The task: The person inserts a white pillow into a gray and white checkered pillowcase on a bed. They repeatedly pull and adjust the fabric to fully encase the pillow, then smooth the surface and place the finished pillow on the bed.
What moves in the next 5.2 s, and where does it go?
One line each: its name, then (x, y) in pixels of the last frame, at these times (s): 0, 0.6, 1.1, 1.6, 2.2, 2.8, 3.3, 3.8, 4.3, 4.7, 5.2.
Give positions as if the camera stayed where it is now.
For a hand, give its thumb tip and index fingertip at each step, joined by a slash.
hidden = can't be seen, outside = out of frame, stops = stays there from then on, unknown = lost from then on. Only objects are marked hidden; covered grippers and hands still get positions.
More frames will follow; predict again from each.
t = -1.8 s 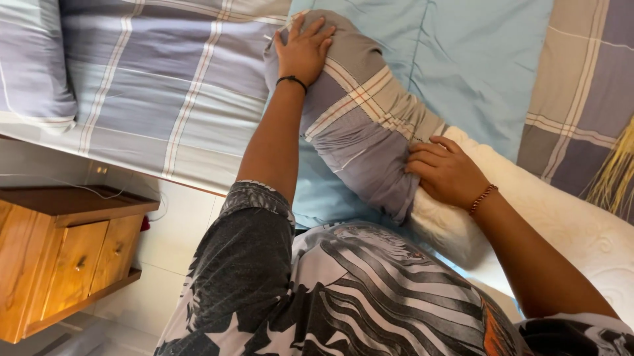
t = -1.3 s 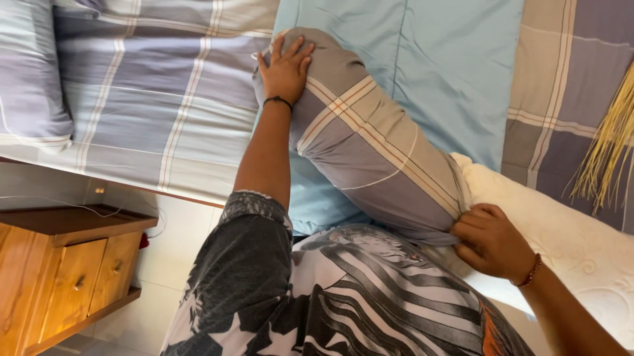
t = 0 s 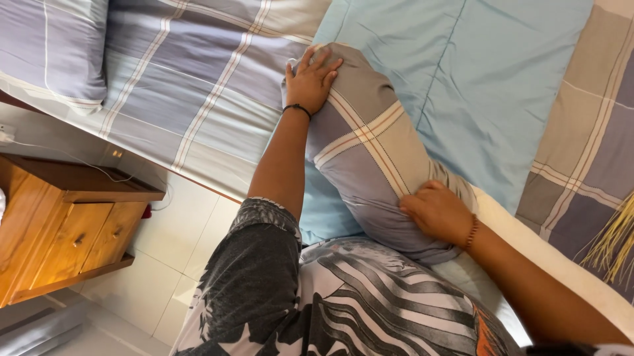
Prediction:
white bolster pillow: (510, 235) (510, 263) (536, 226) (435, 218) (440, 221) (430, 227) (490, 226) (500, 237) (509, 244) (482, 273) (520, 273)
gray checkered pillowcase: (369, 153) (385, 152) (392, 117) (367, 103) (361, 113) (362, 121) (364, 124) (372, 128) (367, 124) (385, 139) (384, 142)
left hand: (336, 73)/(340, 61) (305, 111)/(291, 101) (367, 121)/(364, 96) (360, 116)/(352, 111) (390, 176)/(388, 174) (336, 120)/(333, 115) (338, 122)/(336, 119) (355, 62)/(361, 50) (350, 55)/(353, 46) (348, 56)/(351, 50) (351, 57)/(352, 51)
right hand: (405, 210)/(403, 207) (483, 197)/(488, 178) (432, 212)/(428, 192) (388, 153)/(396, 114) (404, 147)/(406, 128) (391, 142)/(394, 141) (384, 146)/(388, 142) (408, 146)/(402, 132) (405, 155)/(405, 146) (488, 231)/(487, 222) (416, 227)/(419, 220)

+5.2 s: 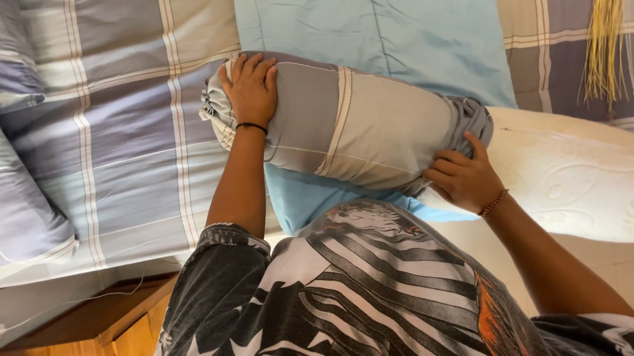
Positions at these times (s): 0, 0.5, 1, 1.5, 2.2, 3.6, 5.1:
white bolster pillow: (550, 168) (529, 197) (552, 170) (516, 68) (464, 83) (513, 73) (513, 98)
gray checkered pillowcase: (352, 124) (362, 130) (354, 132) (355, 2) (300, 21) (346, 52) outside
left hand: (274, 68)/(272, 62) (271, 76)/(272, 68) (289, 153)/(250, 154) (334, 23)/(297, 1) (352, 52)/(341, 49) (329, 24)/(323, 5) (363, 56)/(361, 46)
right hand: (428, 181)/(427, 173) (498, 149)/(506, 133) (482, 110)/(477, 105) (441, 90)/(460, 87) (401, 146)/(376, 111) (470, 134)/(463, 122) (525, 35)/outside

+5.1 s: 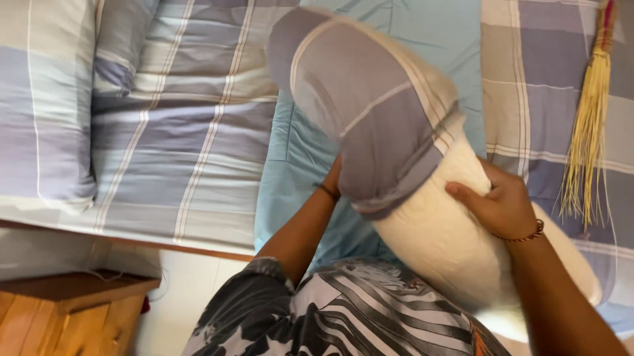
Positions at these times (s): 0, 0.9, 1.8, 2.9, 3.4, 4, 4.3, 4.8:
white bolster pillow: (446, 227) (420, 195) (426, 229) (409, 191) (398, 201) (404, 220) (411, 225) (430, 201)
gray checkered pillowcase: (367, 109) (392, 56) (402, 92) (345, 71) (350, 65) (352, 82) (365, 82) (388, 69)
left hand: (348, 149)/(353, 139) (388, 119)/(387, 109) (409, 196)/(407, 184) (333, 169)/(329, 162) (363, 122)/(358, 105) (384, 151)/(384, 150) (384, 184)/(382, 172) (382, 159)/(376, 142)
right hand: (450, 188)/(455, 159) (430, 123)/(430, 111) (434, 183)/(434, 174) (384, 178)/(385, 161) (357, 165)/(364, 133) (388, 144)/(384, 127) (411, 170)/(411, 164) (470, 171)/(454, 168)

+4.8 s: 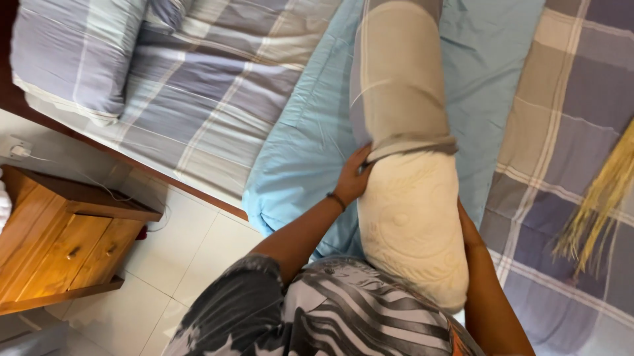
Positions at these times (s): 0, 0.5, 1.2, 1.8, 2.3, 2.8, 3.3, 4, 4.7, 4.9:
white bolster pillow: (411, 218) (395, 220) (388, 216) (387, 240) (386, 243) (391, 237) (387, 240) (365, 195) (357, 192) (359, 191)
gray checkered pillowcase: (401, 74) (420, 81) (420, 90) (416, 102) (423, 111) (409, 102) (415, 111) (389, 73) stops
left hand: (374, 165)/(371, 146) (409, 159)/(420, 142) (390, 132)/(386, 130) (389, 212)/(377, 208) (381, 205)/(373, 195) (372, 209)/(356, 208) (362, 216)/(344, 212) (333, 146)/(332, 133) (364, 129)/(363, 109) (361, 113)/(357, 113)
right hand: (460, 197)/(445, 191) (460, 203)/(453, 200) (393, 217)/(406, 187) (407, 203)/(425, 185) (406, 201)/(415, 209) (430, 187)/(435, 172) (424, 217)/(432, 206) (376, 224)/(392, 184) (320, 169)/(344, 141) (318, 167)/(344, 139)

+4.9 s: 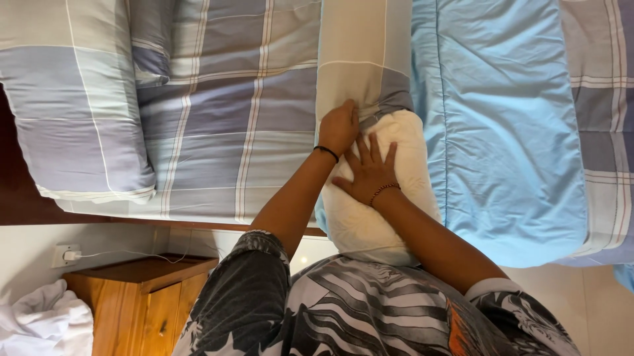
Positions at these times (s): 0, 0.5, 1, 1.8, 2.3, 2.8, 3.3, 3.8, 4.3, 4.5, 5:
white bolster pillow: (381, 188) (387, 188) (383, 218) (380, 236) (381, 221) (410, 187) (399, 196) (401, 215) (412, 238) (411, 232) (425, 244)
gray checkered pillowcase: (365, 57) (368, 57) (366, 66) (364, 90) (344, 96) (331, 90) (330, 105) (343, 115) (350, 124) (349, 128) (355, 128)
left hand: (355, 109)/(352, 110) (371, 125)/(370, 119) (378, 153)/(370, 141) (359, 219)/(351, 214) (349, 212)/(336, 215) (360, 206)/(358, 195) (347, 169)/(340, 163) (365, 167)/(360, 155) (395, 188)/(388, 187) (393, 198)/(385, 198) (409, 223)/(404, 219)
right hand: (332, 180)/(347, 141) (332, 182)/(348, 143) (366, 185)/(366, 174) (392, 207)/(404, 203) (425, 204)/(417, 196) (436, 189)/(444, 155) (392, 224)/(382, 194) (378, 221)/(372, 188) (383, 221)/(382, 200) (412, 205)/(408, 193) (429, 215)/(437, 208)

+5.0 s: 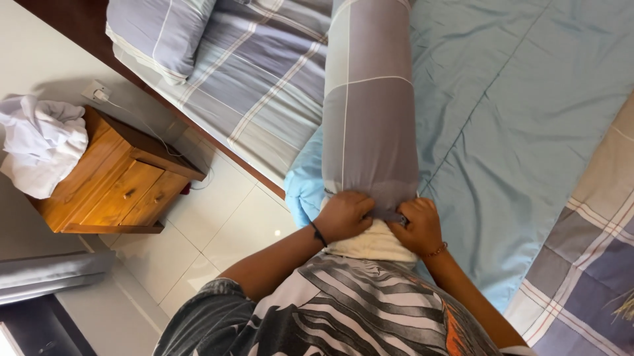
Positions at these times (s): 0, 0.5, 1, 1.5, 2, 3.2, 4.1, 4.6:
white bolster pillow: (371, 240) (373, 214) (385, 203) (384, 190) (381, 195) (382, 224) (416, 213) (402, 203)
gray checkered pillowcase: (369, 104) (380, 92) (405, 72) (408, 84) (402, 96) (404, 114) (438, 103) (457, 106)
left hand: (368, 215)/(367, 209) (331, 185)/(333, 163) (427, 176)/(435, 160) (382, 145)/(381, 132) (382, 154)/(386, 143) (380, 210)/(382, 203) (422, 171)/(430, 158) (475, 176)/(480, 174)
right hand: (390, 218)/(400, 216) (412, 206)/(421, 204) (398, 185)/(401, 179) (408, 196)/(430, 166) (363, 206)/(376, 177) (402, 212)/(412, 205) (448, 220)/(457, 214) (419, 208)/(437, 196)

